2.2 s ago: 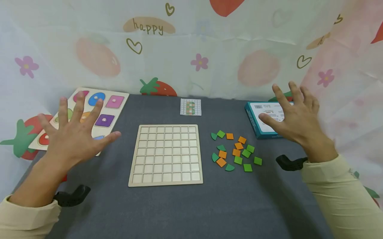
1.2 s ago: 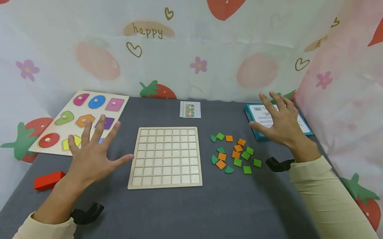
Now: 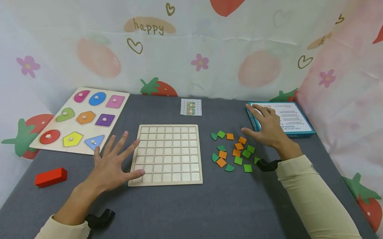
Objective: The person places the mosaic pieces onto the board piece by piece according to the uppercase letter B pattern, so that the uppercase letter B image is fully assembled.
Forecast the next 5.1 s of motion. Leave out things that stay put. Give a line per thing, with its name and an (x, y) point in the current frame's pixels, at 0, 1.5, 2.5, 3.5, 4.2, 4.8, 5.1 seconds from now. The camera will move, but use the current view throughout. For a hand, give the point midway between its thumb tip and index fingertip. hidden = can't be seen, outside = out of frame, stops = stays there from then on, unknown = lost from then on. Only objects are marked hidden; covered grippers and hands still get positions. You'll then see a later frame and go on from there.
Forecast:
orange square tile: (230, 136) (230, 136) (230, 136) (235, 128) (228, 125) (219, 124) (212, 123)
right hand: (238, 118) (230, 125) (227, 136) (229, 128) (223, 125) (215, 125) (208, 125)

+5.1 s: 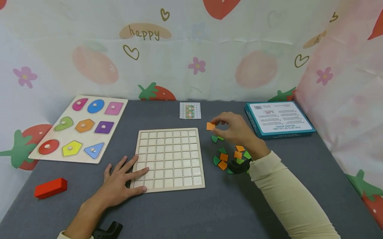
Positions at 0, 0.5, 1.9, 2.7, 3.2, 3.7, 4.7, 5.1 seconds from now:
orange square tile: (211, 126) (199, 125) (171, 134) (162, 139) (161, 140) stops
right hand: (208, 127) (197, 127) (170, 134) (162, 138) (161, 139) (161, 139) (171, 131) (180, 129)

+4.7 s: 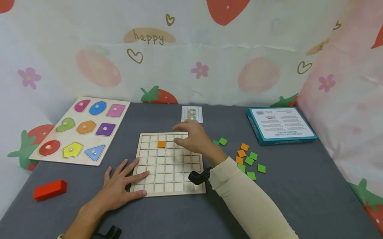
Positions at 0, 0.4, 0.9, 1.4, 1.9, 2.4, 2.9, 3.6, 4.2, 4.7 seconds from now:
light green square tile: (223, 141) (223, 141) (223, 141) (223, 141) (223, 141) (223, 141) (223, 141) (224, 142) (226, 134) (225, 131)
right hand: (172, 134) (183, 132) (201, 131) (213, 129) (220, 128) (219, 132) (218, 137) (219, 140) (221, 134) (221, 131)

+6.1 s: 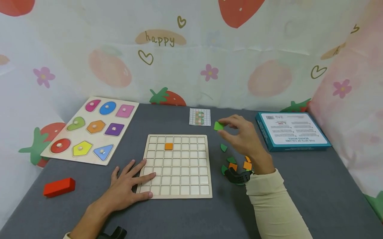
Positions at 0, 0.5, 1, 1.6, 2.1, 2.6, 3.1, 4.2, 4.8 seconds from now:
light green square tile: (218, 126) (206, 127) (194, 130) (182, 137) (178, 140) (177, 143) (177, 146) stops
right hand: (215, 127) (203, 128) (191, 130) (180, 136) (176, 140) (176, 143) (175, 144) (181, 135) (186, 132)

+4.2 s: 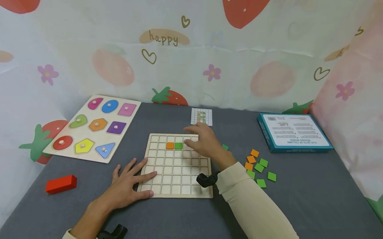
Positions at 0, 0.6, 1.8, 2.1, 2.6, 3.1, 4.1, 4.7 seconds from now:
right hand: (183, 135) (188, 132) (217, 133) (221, 133) (222, 138) (219, 144) (219, 146) (218, 147)

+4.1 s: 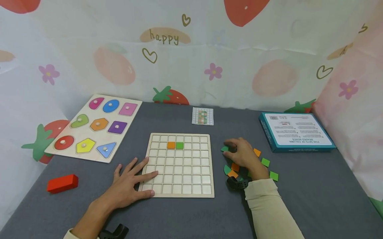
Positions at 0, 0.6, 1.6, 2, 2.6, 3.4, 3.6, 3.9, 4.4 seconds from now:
dark green quarter-circle tile: (225, 149) (225, 149) (227, 140) (225, 137) (215, 133) (199, 135) (196, 136) (192, 139) (190, 142)
right hand: (220, 146) (219, 147) (220, 139) (217, 136) (208, 132) (194, 134) (191, 134) (188, 137) (186, 141)

